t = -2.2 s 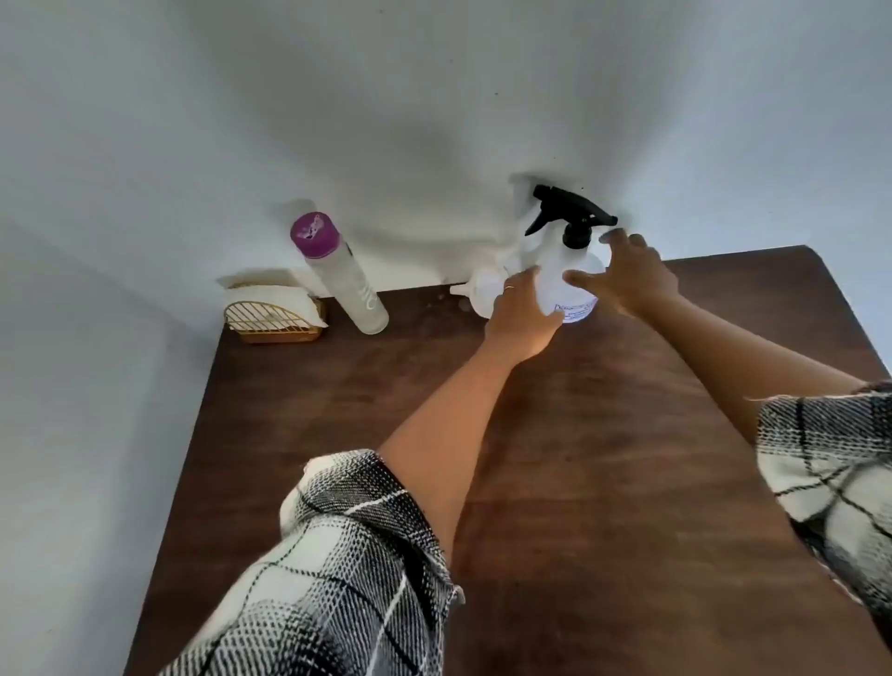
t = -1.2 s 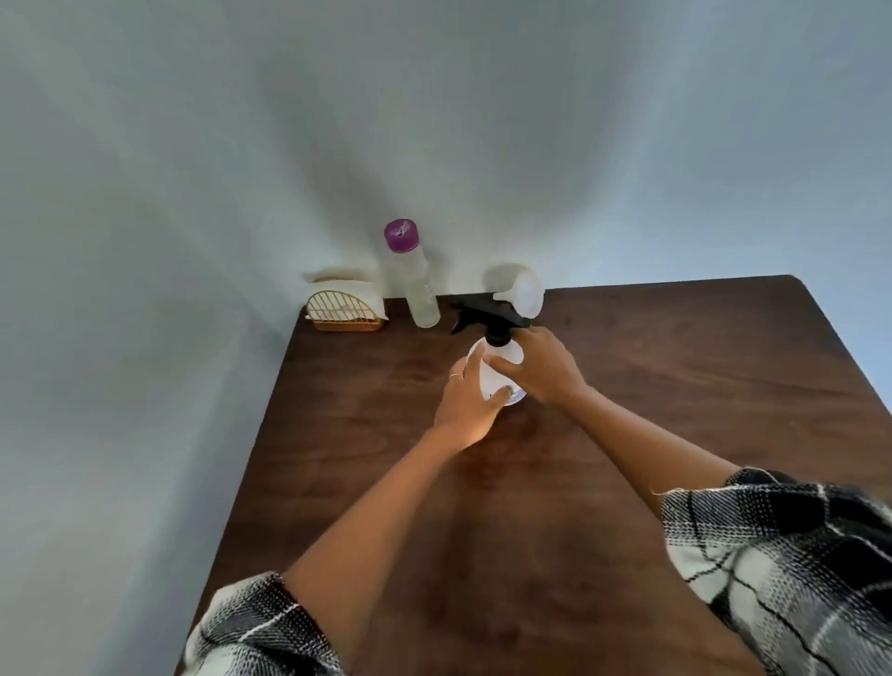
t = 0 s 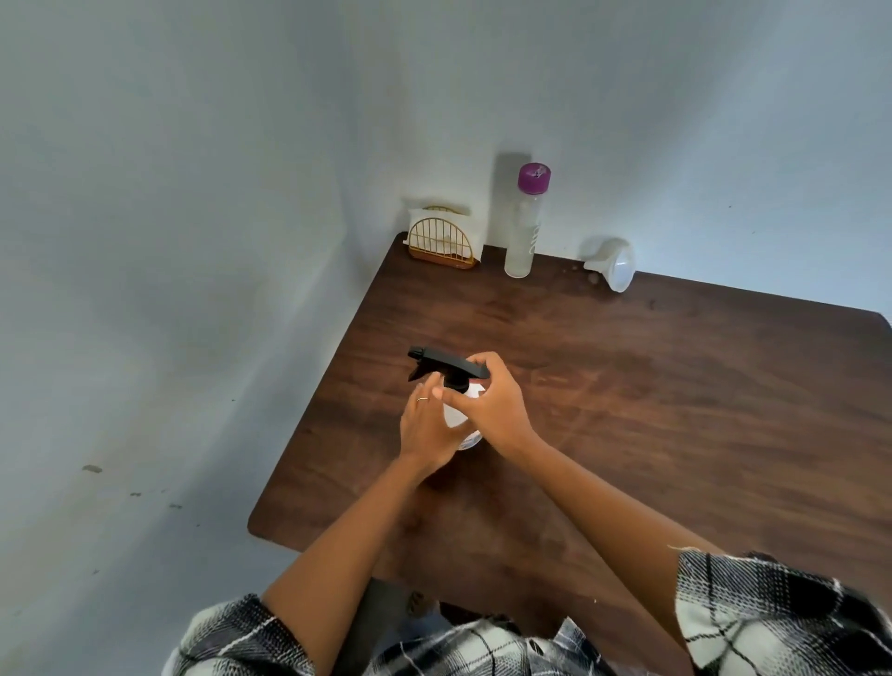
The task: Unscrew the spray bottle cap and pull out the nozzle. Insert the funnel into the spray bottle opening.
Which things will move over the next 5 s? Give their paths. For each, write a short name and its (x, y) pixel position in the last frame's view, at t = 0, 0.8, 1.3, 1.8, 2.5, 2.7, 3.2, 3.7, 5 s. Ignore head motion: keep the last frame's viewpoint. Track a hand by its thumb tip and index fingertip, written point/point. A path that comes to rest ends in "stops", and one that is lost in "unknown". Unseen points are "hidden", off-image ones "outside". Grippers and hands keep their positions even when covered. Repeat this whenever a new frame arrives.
black spray nozzle with tube: (450, 368) (457, 375) (453, 374) (453, 373) (469, 255) (486, 220) (507, 195) (547, 290) (537, 399)
left hand: (478, 413)/(447, 373) (488, 416)/(454, 383) (488, 418)/(456, 385) (488, 413)/(460, 386) (485, 415)/(451, 375) (485, 414)/(452, 375) (485, 415)/(451, 374) (483, 413)/(450, 375) (525, 356)/(508, 321)
right hand: (437, 388)/(459, 370) (446, 396)/(468, 350) (449, 398)/(460, 341) (448, 399)/(465, 323) (457, 285)/(493, 235) (472, 258)/(515, 213) (491, 237)/(535, 197) (532, 310)/(556, 291) (628, 360)/(623, 360)

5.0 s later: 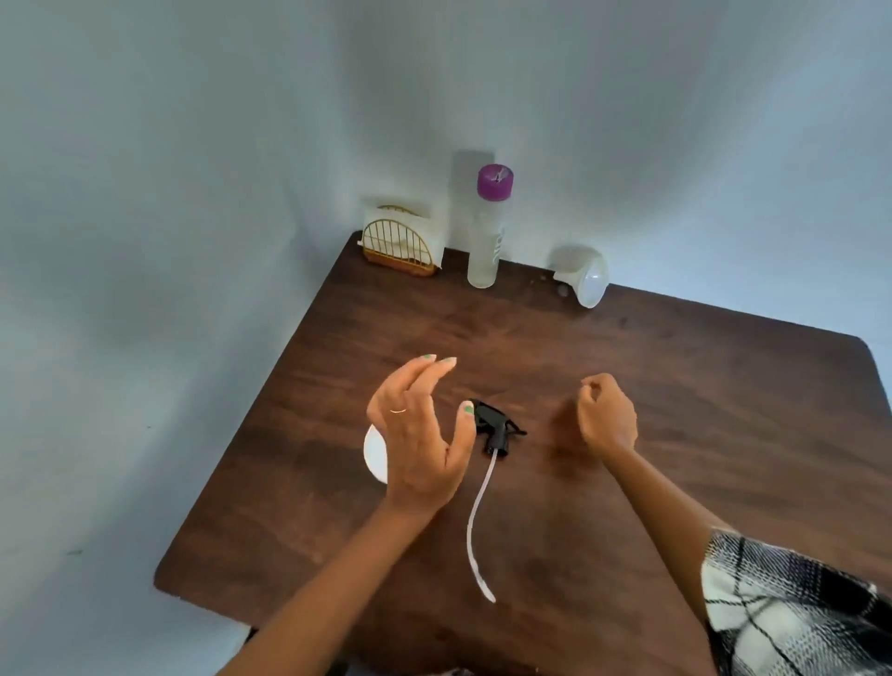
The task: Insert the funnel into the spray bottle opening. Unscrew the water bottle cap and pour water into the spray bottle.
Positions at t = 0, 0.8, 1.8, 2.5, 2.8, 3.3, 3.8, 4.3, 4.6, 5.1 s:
white spray bottle: (376, 453) (376, 453) (376, 453) (418, 447) (418, 447) (419, 456) (405, 458) stops
white plastic funnel: (587, 279) (595, 277) (460, 348) (388, 395) (388, 396) (392, 404) stops
purple bottle cap: (495, 181) (495, 181) (495, 181) (495, 181) (495, 181) (495, 181) (495, 181) (495, 181) (491, 181) (473, 161)
left hand: (465, 399)/(445, 359) (585, 295)/(576, 266) (408, 395)/(412, 363) (409, 420)/(391, 406) (406, 419)/(385, 407) (431, 427)/(388, 404) (333, 456)/(311, 418) (464, 264)/(447, 230) (510, 236)/(488, 208) (501, 217)/(473, 195)
right hand: (591, 387)/(586, 385) (600, 291)/(598, 273) (474, 304)/(462, 312) (411, 346)/(399, 347) (411, 350)/(400, 341) (409, 364)/(403, 353) (515, 325)/(526, 301) (475, 212)/(500, 147) (475, 199)/(485, 155) (452, 180)/(463, 129)

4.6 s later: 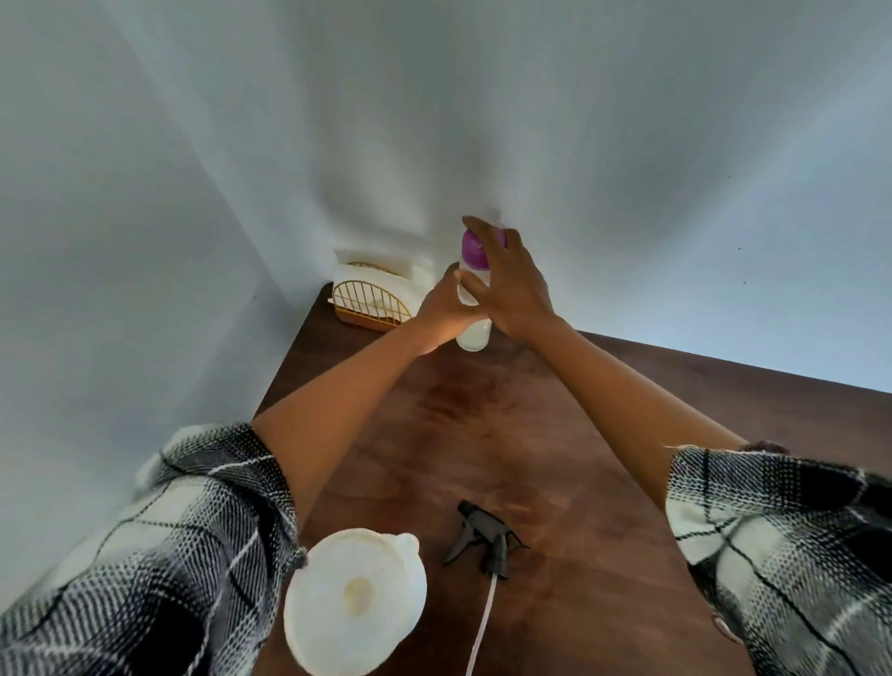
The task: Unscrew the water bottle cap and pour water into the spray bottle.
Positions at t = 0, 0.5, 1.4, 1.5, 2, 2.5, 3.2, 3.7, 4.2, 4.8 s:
clear water bottle: (474, 307) (457, 318) (413, 379) (410, 384) (384, 406) (391, 408) (418, 414) (394, 383) (410, 395) (428, 400)
purple bottle cap: (478, 248) (452, 239) (367, 406) (358, 401) (358, 308) (338, 434) (319, 420) (602, 503) (557, 632) (556, 663)
left hand: (503, 308)/(476, 270) (491, 297)/(457, 266) (462, 367)/(393, 293) (464, 375)/(396, 303) (435, 405)/(373, 325) (440, 404)/(378, 322) (470, 434)/(422, 339) (463, 433)/(408, 342) (486, 455)/(422, 347) (489, 443)/(445, 361)
right hand: (460, 270)/(470, 217) (427, 265)/(439, 200) (224, 337)/(297, 340) (81, 191)/(283, 274) (107, 272)/(271, 284) (234, 369)/(383, 295) (403, 393)/(311, 264) (539, 447)/(593, 416) (530, 624)/(551, 571) (481, 515)/(530, 427)

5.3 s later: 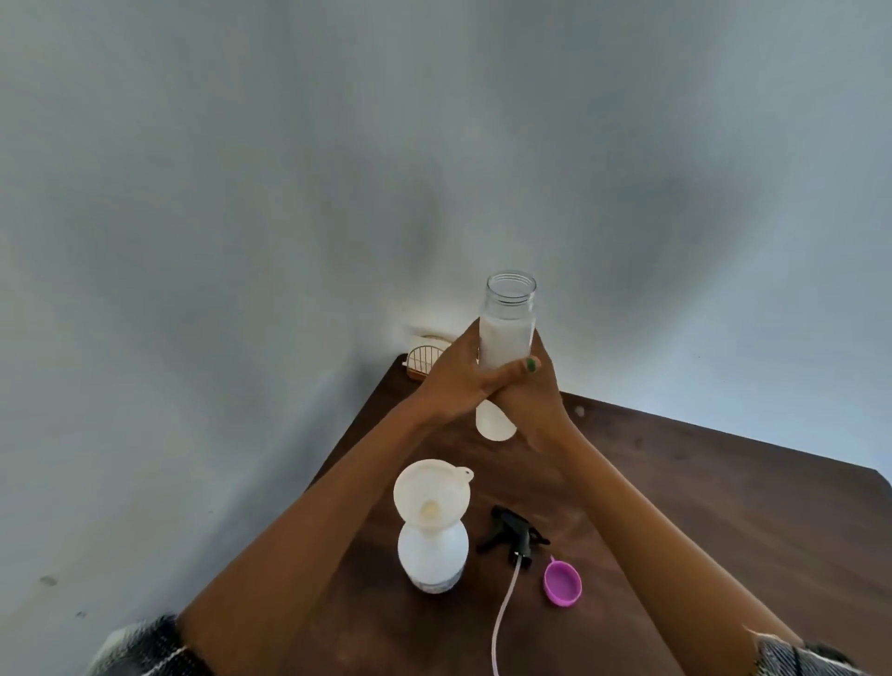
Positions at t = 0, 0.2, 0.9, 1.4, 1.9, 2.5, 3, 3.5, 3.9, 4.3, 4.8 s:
clear water bottle: (503, 358) (502, 379) (526, 444) (526, 441) stops
left hand: (534, 361)/(514, 318) (467, 355)/(470, 357) (420, 460)/(424, 452) stops
right hand: (464, 348)/(485, 328) (479, 400)/(494, 366) (510, 465)/(507, 429) (515, 473)/(506, 427) (515, 476)/(508, 427) (516, 475)/(504, 425) (519, 474)/(506, 423) stops

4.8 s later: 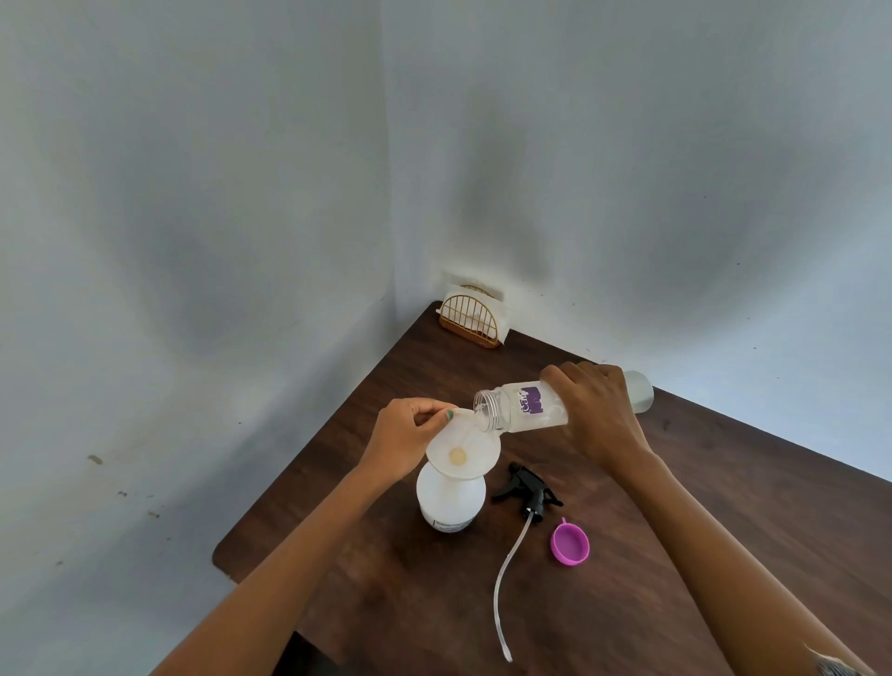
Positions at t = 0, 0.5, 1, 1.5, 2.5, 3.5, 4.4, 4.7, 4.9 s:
clear water bottle: (563, 401) (564, 399) (563, 398) (564, 397) (565, 395) (569, 389) stops
right hand: (548, 432)/(546, 383) (547, 432)/(544, 380) (550, 432)/(546, 378) (552, 430)/(547, 377) (552, 426)/(548, 376) (561, 421)/(555, 372) stops

